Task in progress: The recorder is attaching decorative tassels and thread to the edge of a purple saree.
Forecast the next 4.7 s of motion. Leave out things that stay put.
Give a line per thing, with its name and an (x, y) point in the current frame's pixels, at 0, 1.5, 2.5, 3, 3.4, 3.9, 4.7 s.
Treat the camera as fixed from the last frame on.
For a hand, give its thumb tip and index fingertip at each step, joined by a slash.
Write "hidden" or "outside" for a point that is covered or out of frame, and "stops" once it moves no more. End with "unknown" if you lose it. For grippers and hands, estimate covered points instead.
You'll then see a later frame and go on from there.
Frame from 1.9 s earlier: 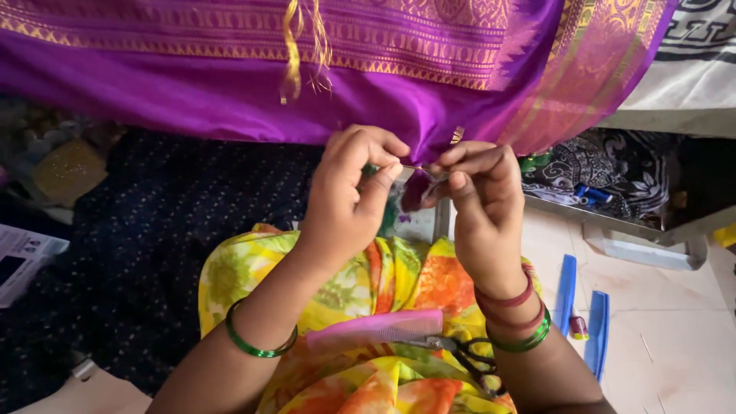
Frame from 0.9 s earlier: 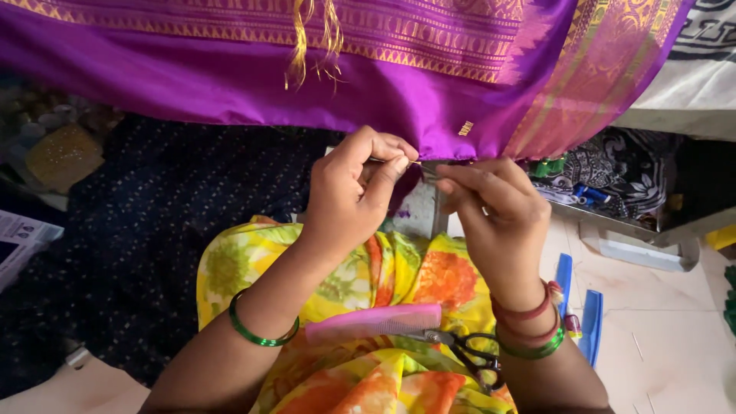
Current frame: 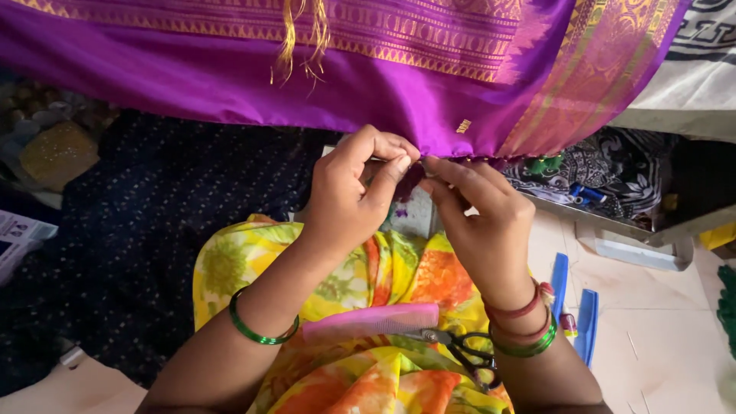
black-handled scissors: (437, 336) (437, 336) (437, 336) (437, 336) (437, 336) (437, 336) (456, 346)
purple thread bundle: (411, 182) hidden hidden (396, 219) (416, 188) (416, 188) (435, 162)
gold thread strand: (419, 161) (427, 174) (433, 181) (436, 185) (423, 166) (417, 166) (423, 144)
left hand: (403, 155)/(399, 155) (420, 169)/(421, 161) (414, 176)/(404, 171) (431, 191)/(428, 184) (401, 162)/(397, 161) (395, 166)/(389, 172) (419, 160)/(415, 162)
right hand: (429, 183)/(434, 160) (443, 189)/(435, 184) (430, 167)/(420, 155) (442, 187)/(441, 176) (464, 170)/(474, 172) (440, 186)/(446, 186) (486, 386)/(481, 359)

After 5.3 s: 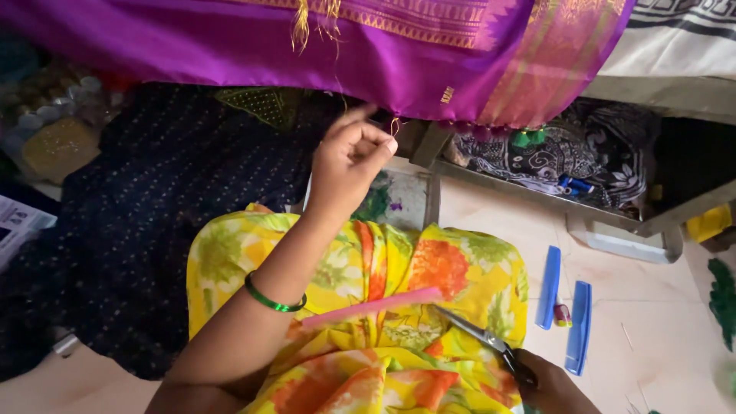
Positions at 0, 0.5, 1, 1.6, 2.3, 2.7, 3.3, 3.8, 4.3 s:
black-handled scissors: (495, 342) (483, 245) (468, 227) (517, 214) (460, 176) (449, 181) (470, 287) (433, 268) (364, 232)
purple thread bundle: (385, 155) (380, 182) (376, 182) (382, 163) (371, 177) (375, 169) (350, 196) (397, 186) (388, 197)
gold thread strand: (394, 127) (387, 137) (379, 145) hidden hidden hidden hidden hidden hidden
left hand: (389, 145)/(385, 146) (372, 143)/(365, 147) (368, 150)/(362, 152) (398, 132)/(406, 137) (387, 148)/(397, 154) (386, 148)/(394, 152) (354, 180)/(363, 183) (391, 168)/(405, 172) (410, 221)/(408, 183)
right hand: (519, 383)/(513, 366) (500, 306)/(507, 297) (487, 278)/(501, 276) (526, 266)/(549, 248) (492, 234)/(530, 204) (487, 225)/(515, 208) (500, 332)/(499, 322) (414, 242)/(403, 235) (404, 204)/(407, 196)

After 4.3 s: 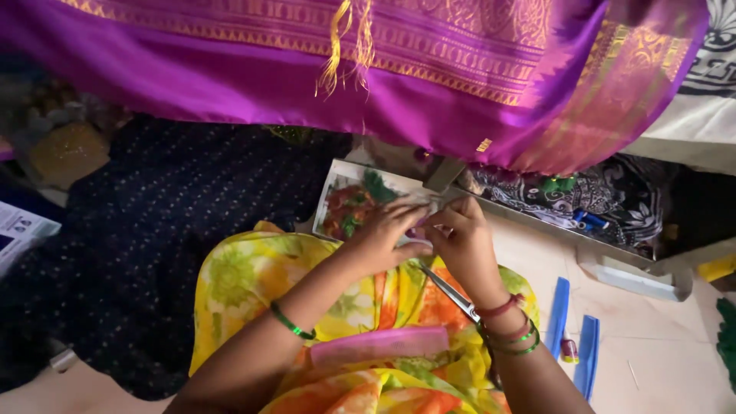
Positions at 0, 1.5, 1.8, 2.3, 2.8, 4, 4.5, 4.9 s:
purple thread bundle: (416, 230) (394, 205) (388, 209) (411, 197) (408, 197) (398, 179) stops
purple saree with gold border: (417, 78) (407, 90) (405, 88) (404, 76) (404, 74) (401, 77) (403, 78) (404, 83)
thin metal hook needle: hidden hidden (415, 153) (440, 152) (467, 150) (378, 236) hidden hidden
left hand: (430, 248)/(430, 208) (402, 177)/(406, 195) (395, 167)/(406, 194) (420, 165)/(420, 188) (409, 160)/(429, 170) (395, 177)/(409, 184) (410, 167)/(415, 176) (409, 160)/(411, 164)
right hand: (425, 230)/(428, 222) (411, 191)/(415, 185) (407, 186)/(416, 173) (433, 168)/(443, 169) (474, 141)/(479, 143) (437, 159)/(403, 168) (411, 186)/(399, 186) (408, 334)/(398, 322)

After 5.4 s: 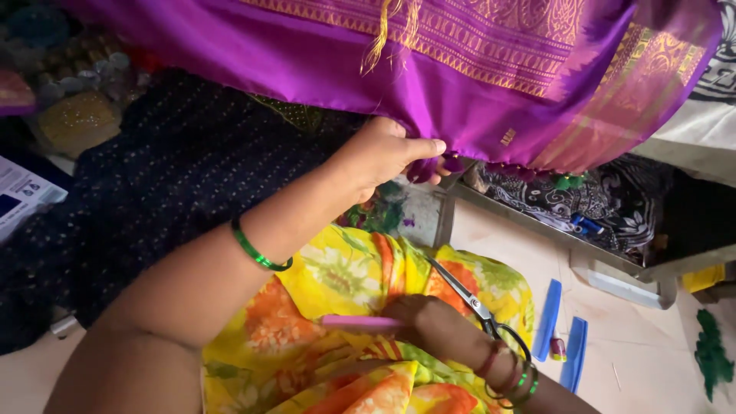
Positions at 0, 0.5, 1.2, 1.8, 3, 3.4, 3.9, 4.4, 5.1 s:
pink comb: (377, 323) (485, 201) (486, 180) (485, 204) (361, 321) (369, 314) stops
purple saree with gold border: (443, 71) (437, 62) (435, 64) (429, 67) (441, 67) (430, 63) (442, 71) (438, 68) (433, 62)
left hand: (441, 146)/(446, 149) (432, 147)/(437, 149) (435, 146)/(432, 153) (431, 144)/(431, 151) (434, 146)/(438, 149) (415, 176)/(428, 188) (434, 155)/(430, 168) (410, 155)/(407, 152) (427, 152)/(433, 147)
right hand: (396, 335)/(380, 310) (505, 206)/(483, 184) (521, 191)/(495, 167) (494, 205)/(470, 191) (410, 317)/(385, 296) (453, 147)/(427, 166) (429, 174)/(424, 164) (440, 158)/(422, 170) (443, 166)/(447, 165)

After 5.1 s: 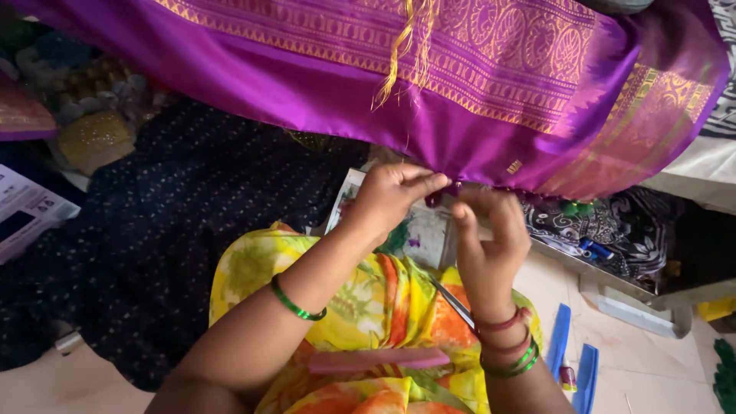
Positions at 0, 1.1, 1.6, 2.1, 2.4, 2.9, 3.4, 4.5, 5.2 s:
purple thread bundle: (434, 197) (431, 182) (443, 200) (445, 200) (444, 195) (439, 200) hidden hidden (437, 181)
purple saree with gold border: (451, 94) (451, 86) (454, 99) (455, 100) (457, 104) (456, 104) (455, 101) (462, 109) (442, 90)
gold thread strand: hidden (439, 163) (482, 206) (457, 186) (445, 227) (459, 187) (440, 183) (469, 197) hidden
left hand: (442, 181)/(448, 176) (419, 164)/(426, 163) (445, 183)/(453, 188) (442, 182)/(452, 187) (440, 178)/(448, 180) (441, 183)/(448, 189) (438, 188)/(450, 189) (453, 197)/(453, 200) (432, 190)/(442, 183)
right hand: (460, 201)/(463, 199) (666, 242)/(655, 248) (471, 226)/(474, 214) (455, 251)/(457, 193) (483, 272)/(475, 243) (716, 325)/(693, 301) (433, 247)/(423, 196) (491, 242)/(489, 229) (423, 194)/(411, 172)

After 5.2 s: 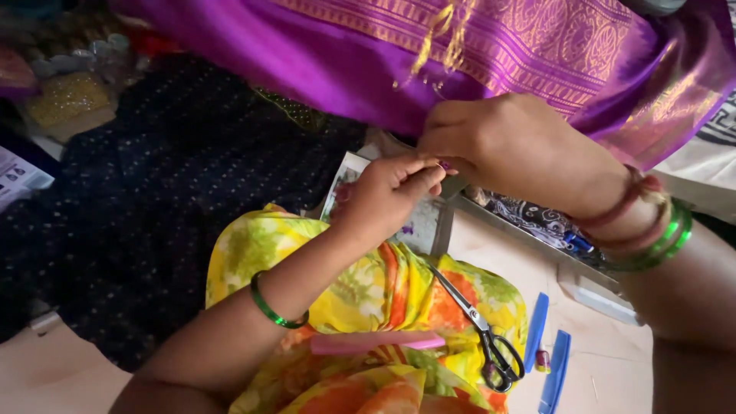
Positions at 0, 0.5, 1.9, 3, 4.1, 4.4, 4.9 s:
purple thread bundle: (444, 167) (455, 166) (430, 172) (427, 168) (433, 172) (435, 173) hidden
purple saree with gold border: (466, 69) (469, 65) (466, 77) (478, 68) (477, 84) stops
left hand: (439, 175)/(448, 168) (444, 168)/(443, 156) (436, 175)/(438, 173) (432, 170)/(435, 156) (446, 178)/(433, 174) (426, 160)/(420, 156) (452, 185)/(452, 176)
right hand: (438, 176)/(428, 152) (457, 143)/(447, 140) (459, 150)/(450, 134) (451, 153)/(446, 147) (454, 170)/(448, 169) (451, 168)/(449, 170) (460, 175)/(462, 176)

